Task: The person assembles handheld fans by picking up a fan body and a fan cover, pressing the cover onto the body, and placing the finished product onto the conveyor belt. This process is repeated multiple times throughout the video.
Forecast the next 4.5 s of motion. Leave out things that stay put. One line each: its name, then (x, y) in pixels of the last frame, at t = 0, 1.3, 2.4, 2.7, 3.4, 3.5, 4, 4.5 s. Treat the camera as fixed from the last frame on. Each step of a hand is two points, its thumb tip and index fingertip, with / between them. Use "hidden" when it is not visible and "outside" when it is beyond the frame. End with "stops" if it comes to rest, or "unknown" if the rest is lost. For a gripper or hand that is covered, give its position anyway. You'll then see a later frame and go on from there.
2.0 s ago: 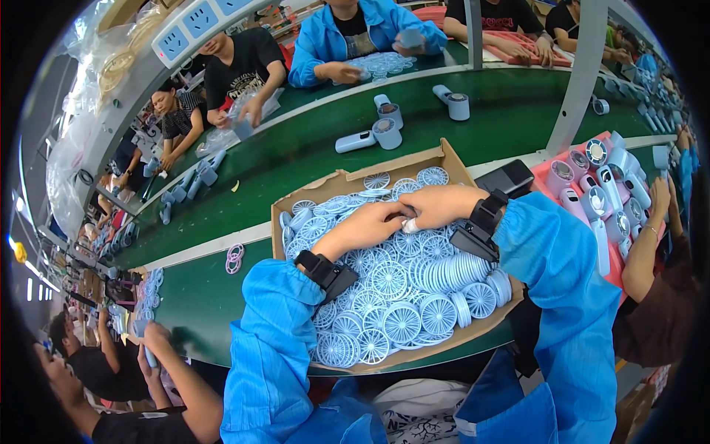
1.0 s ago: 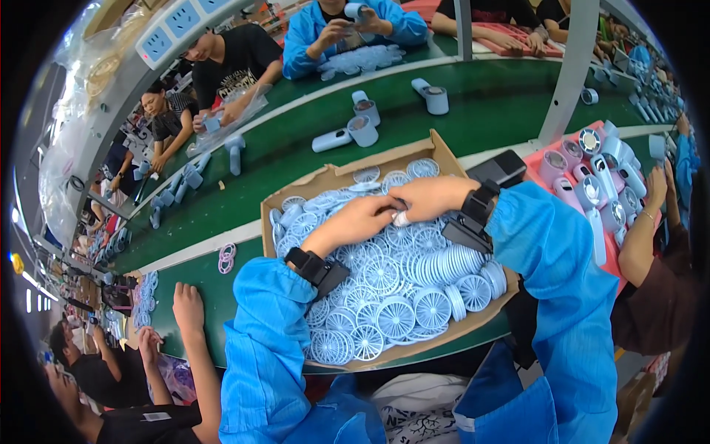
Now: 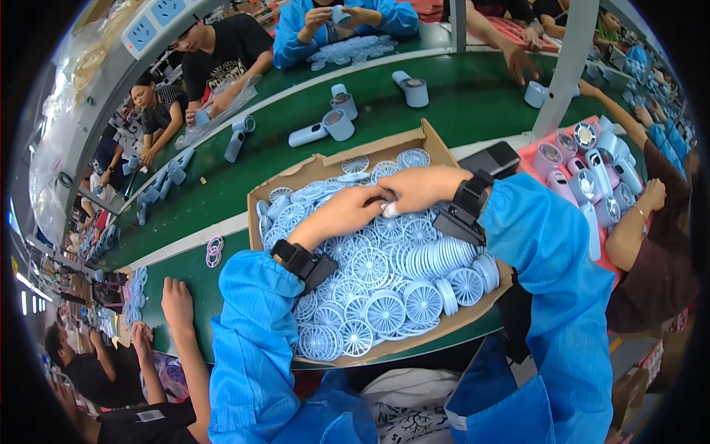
light blue handheld fan body: (537, 94) (537, 94) (537, 94) (449, 137) (306, 165) (314, 164) (304, 170) (280, 159)
round light blue spoked fan cover: hidden hidden hidden hidden hidden hidden (358, 170) (357, 129)
left hand: (381, 208)/(391, 200) (380, 179)/(385, 177) (373, 180)/(383, 167) (379, 180)/(390, 168) (342, 152)/(335, 147) (351, 149)/(335, 138) (335, 146)/(307, 132) (342, 141)/(284, 111)
right hand: (385, 215)/(389, 196) (379, 189)/(372, 173) (413, 107)/(402, 93) (459, 144)/(442, 126) (425, 205)/(403, 185) (414, 225)/(397, 206) (358, 167)/(354, 159) (373, 137)/(371, 114)

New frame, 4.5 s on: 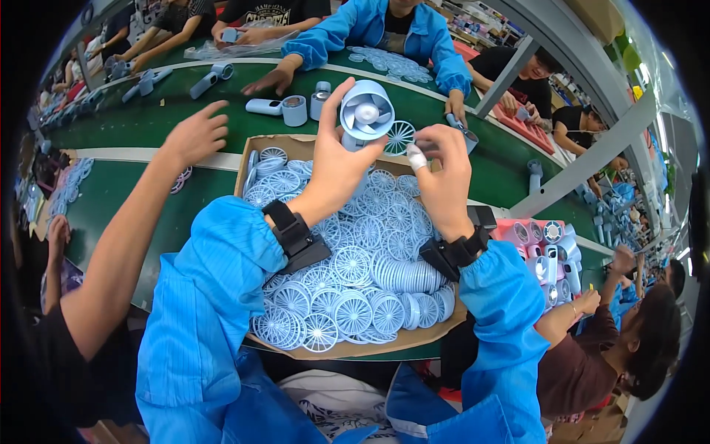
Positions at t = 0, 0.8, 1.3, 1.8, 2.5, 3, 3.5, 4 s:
light blue handheld fan body: (364, 124) (369, 131) (363, 148) (380, 156) (388, 156) (412, 171) (399, 166) (390, 146)
round light blue spoked fan cover: (398, 138) (412, 138) (413, 135) (388, 148) (390, 147) (392, 151) (383, 152) (395, 154)
left hand: (389, 141)/(350, 82) (401, 156)/(356, 87) (385, 150)/(358, 103) (379, 172)/(378, 118) (380, 177)/(379, 126) (379, 146)/(385, 121) (369, 157)/(370, 128) (390, 166)/(387, 126)
right hand: (408, 152)/(419, 133) (395, 164)/(413, 126) (401, 160)/(414, 124) (395, 176)/(390, 142) (394, 171)/(385, 141) (391, 162)/(393, 125) (386, 163)/(399, 137) (404, 156)/(407, 145)

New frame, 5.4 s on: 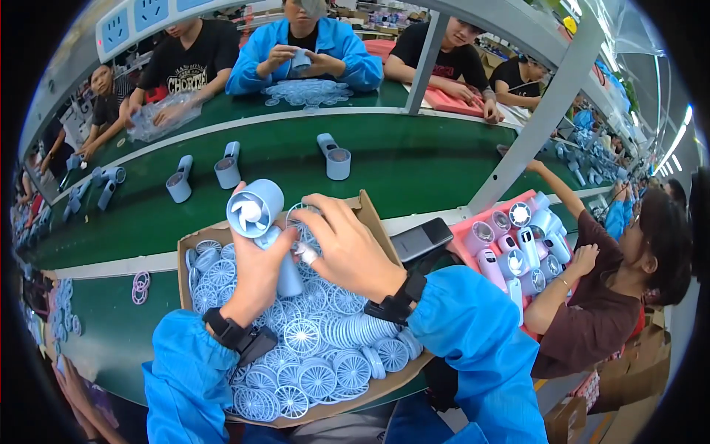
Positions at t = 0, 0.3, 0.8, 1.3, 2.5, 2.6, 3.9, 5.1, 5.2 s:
light blue handheld fan body: (266, 228) (281, 221) (276, 221) (287, 228) (309, 256) (309, 254) (250, 214) stops
round light blue spoked fan cover: (303, 220) (323, 203) (308, 213) (307, 212) (318, 220) (318, 217) (230, 222) stops
round light blue spoked fan cover: hidden hidden hidden hidden hidden hidden (314, 277) (317, 215) (312, 219)
left hand: (295, 236)/(250, 191) (304, 220)/(264, 174) (309, 235)/(274, 176) (316, 242)/(281, 175) (303, 226)/(306, 183) (304, 225)/(308, 183) (316, 241)/(324, 235) (305, 216)/(302, 208) (310, 219)/(307, 210)
right hand: (307, 249)/(300, 215) (327, 227)/(323, 195) (318, 232)/(312, 204) (320, 234)/(307, 208) (324, 213)/(317, 179) (324, 209)/(317, 179) (319, 276)/(310, 264) (327, 213)/(324, 214) (325, 217)/(322, 216)

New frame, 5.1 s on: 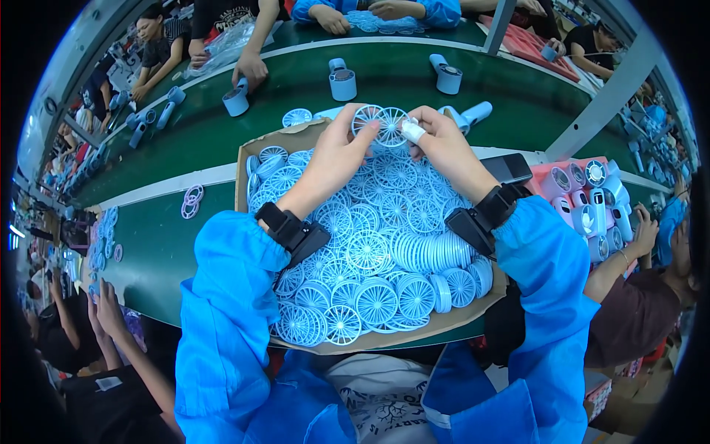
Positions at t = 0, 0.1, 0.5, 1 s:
round light blue spoked fan cover: (369, 122) (376, 126) (376, 147) (377, 172)
round light blue spoked fan cover: (392, 127) (386, 130) (384, 149) (380, 177)
left hand: (379, 124)/(375, 118) (385, 128)/(381, 121) (385, 138)/(378, 145) (386, 157)/(370, 165)
right hand: (403, 125)/(399, 126) (401, 129)/(397, 129) (394, 141)/(387, 139) (436, 94)/(425, 79)

